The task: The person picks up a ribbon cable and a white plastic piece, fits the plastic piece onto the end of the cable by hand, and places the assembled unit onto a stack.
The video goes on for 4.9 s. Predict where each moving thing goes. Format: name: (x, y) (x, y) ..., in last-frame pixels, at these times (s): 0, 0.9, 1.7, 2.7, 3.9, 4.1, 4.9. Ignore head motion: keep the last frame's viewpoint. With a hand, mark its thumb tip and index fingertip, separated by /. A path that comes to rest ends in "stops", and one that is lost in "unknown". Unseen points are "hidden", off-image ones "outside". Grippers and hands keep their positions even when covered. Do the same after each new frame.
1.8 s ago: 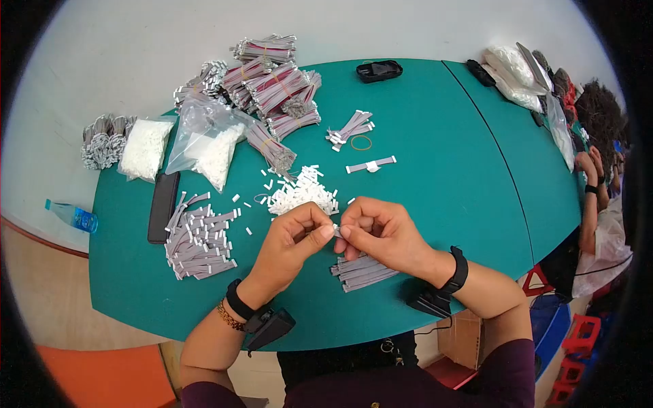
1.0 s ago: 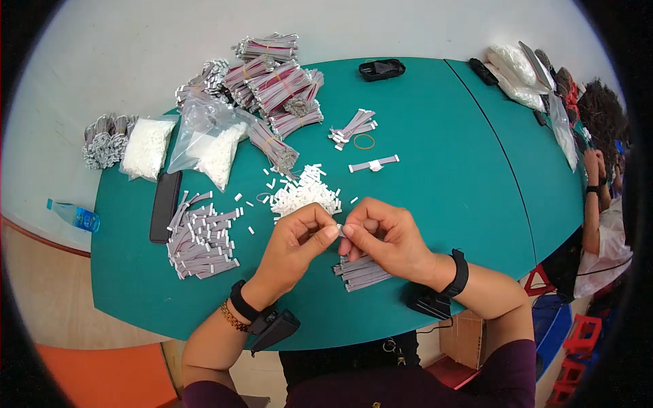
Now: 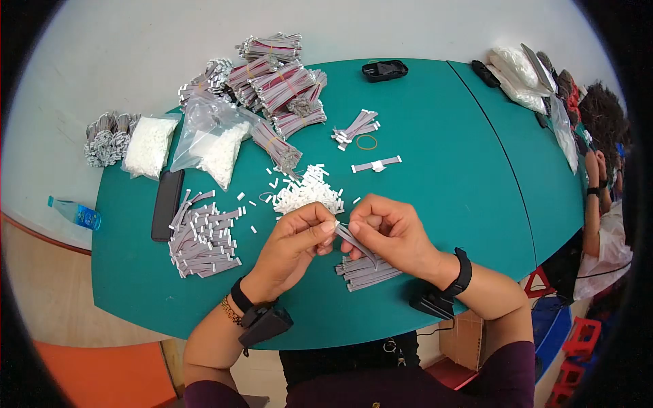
grey ribbon cable: (355, 243) (348, 236) (348, 236) (348, 237) (340, 236) (342, 228) (356, 201)
left hand: (331, 223)/(331, 231) (335, 225)/(331, 234) (342, 229)/(336, 235) (341, 232)/(337, 238) (337, 229)/(332, 232) (338, 227)/(332, 229) (330, 220)/(327, 221)
right hand: (354, 226)/(353, 230) (352, 231)/(356, 234) (353, 233)/(355, 234) (351, 235)/(354, 236) (345, 243)/(352, 242) (349, 231)/(356, 234) (382, 173)/(384, 184)

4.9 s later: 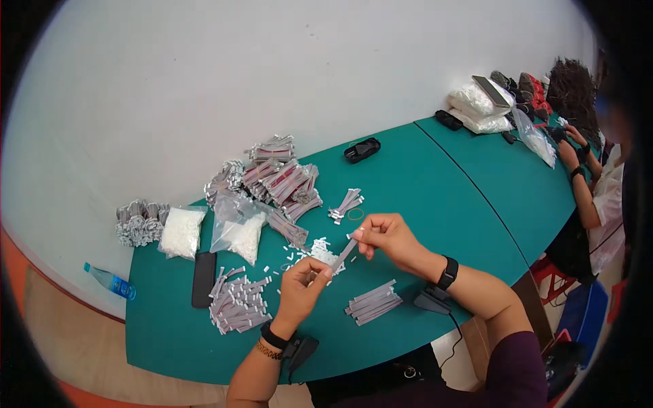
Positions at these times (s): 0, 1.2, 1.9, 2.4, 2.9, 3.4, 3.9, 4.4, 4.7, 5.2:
grey ribbon cable: hidden (357, 291) (350, 281) (349, 281) (357, 262) (348, 278) stops
grey ribbon cable: hidden hidden (355, 284) (354, 284) (377, 304) stops
left hand: (329, 270)/(328, 272) (276, 293)/(274, 290) (346, 283)/(345, 284) (347, 287)/(345, 288) (350, 302)/(349, 286) (343, 281)/(342, 279) stops
right hand: (356, 234)/(360, 241) (366, 287)/(368, 285) (358, 285)/(361, 281) (360, 281)/(361, 281) (363, 260)/(363, 267) (350, 281)/(349, 285) (349, 278)/(348, 283) (349, 280)/(349, 287) (349, 282)/(348, 289) (346, 279)/(343, 283)

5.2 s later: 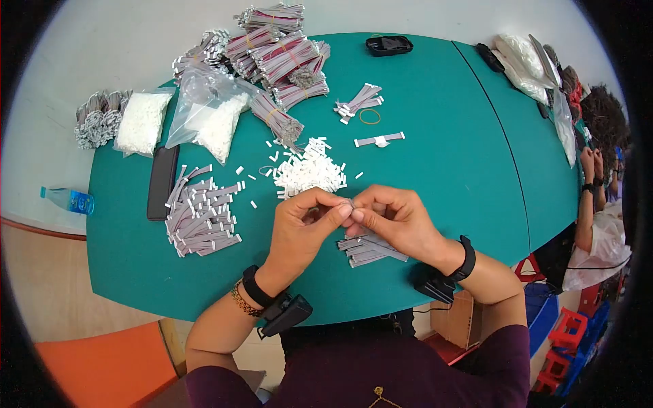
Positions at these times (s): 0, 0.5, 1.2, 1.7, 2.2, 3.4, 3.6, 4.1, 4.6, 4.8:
grey ribbon cable: (356, 211) (353, 206) (347, 202) (355, 204) (364, 195) (362, 207) (361, 207) (365, 208) stops
white plastic connector: hidden hidden hidden hidden hidden (334, 201) (339, 205) (342, 208) stops
left hand: (347, 208)/(347, 207) (342, 205)/(343, 200) (337, 201)/(337, 202) (343, 208)/(343, 199) (316, 198)/(313, 193) (328, 201)/(336, 192) (331, 204)/(341, 196) (335, 208)/(343, 199) stops
right hand: (357, 213)/(351, 216) (354, 208)/(354, 214) (347, 206)/(350, 209) (353, 207)/(352, 210) (359, 195)/(359, 198) (355, 210)/(356, 212) (355, 213)/(355, 214) (354, 214)/(354, 216) stops

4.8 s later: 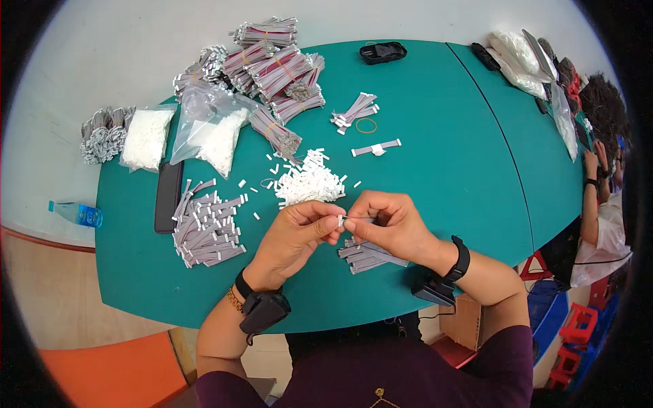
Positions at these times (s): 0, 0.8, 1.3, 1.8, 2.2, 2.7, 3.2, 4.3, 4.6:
grey ribbon cable: (363, 218) (366, 221) (367, 222) (359, 224) (358, 223) (357, 219) (350, 217) (349, 224) (349, 226)

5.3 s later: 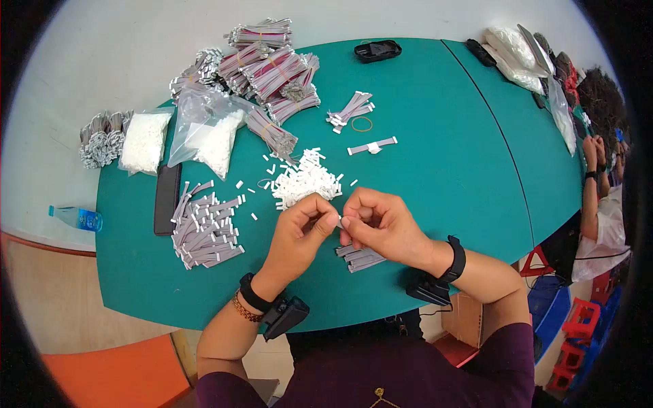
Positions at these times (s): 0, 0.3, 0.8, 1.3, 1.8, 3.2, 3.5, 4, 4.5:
grey ribbon cable: (345, 225) (344, 228) (346, 215) (359, 199) (342, 209) (344, 207) (343, 210) (354, 209) (354, 206)
white plastic connector: (339, 220) (342, 222) (347, 224) (352, 227) hidden hidden hidden hidden hidden
left hand: (338, 216)/(334, 224) (338, 220)/(334, 226) (333, 214)/(331, 223) (345, 227)/(343, 215) (331, 212)/(332, 209) (331, 211)/(331, 206) (331, 211)/(330, 209) (316, 201)/(314, 196) (297, 223)/(294, 215)
right hand: (345, 222)/(351, 225) (344, 225)/(346, 229) (343, 217)/(344, 216) (358, 185)/(360, 190) (341, 216)/(343, 220) (344, 213)/(345, 215) (339, 214)/(341, 218) (348, 208)/(352, 212) (348, 207)/(352, 211)

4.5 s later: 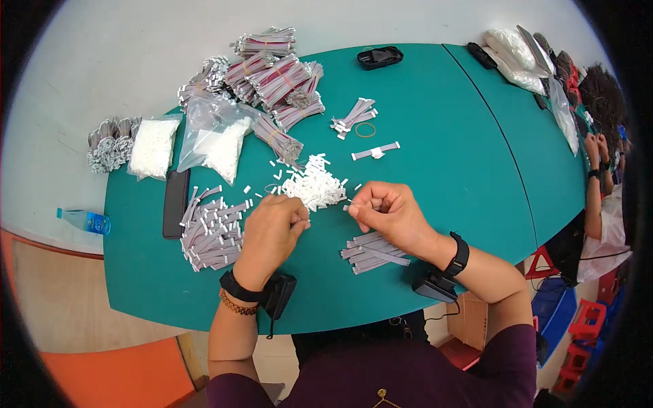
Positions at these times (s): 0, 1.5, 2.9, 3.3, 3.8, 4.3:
left hand: (303, 226)/(300, 218) (335, 219)/(339, 208) (337, 223)/(339, 210) stops
right hand: (351, 210)/(355, 213) (351, 219)/(354, 222) (350, 223)/(354, 227) stops

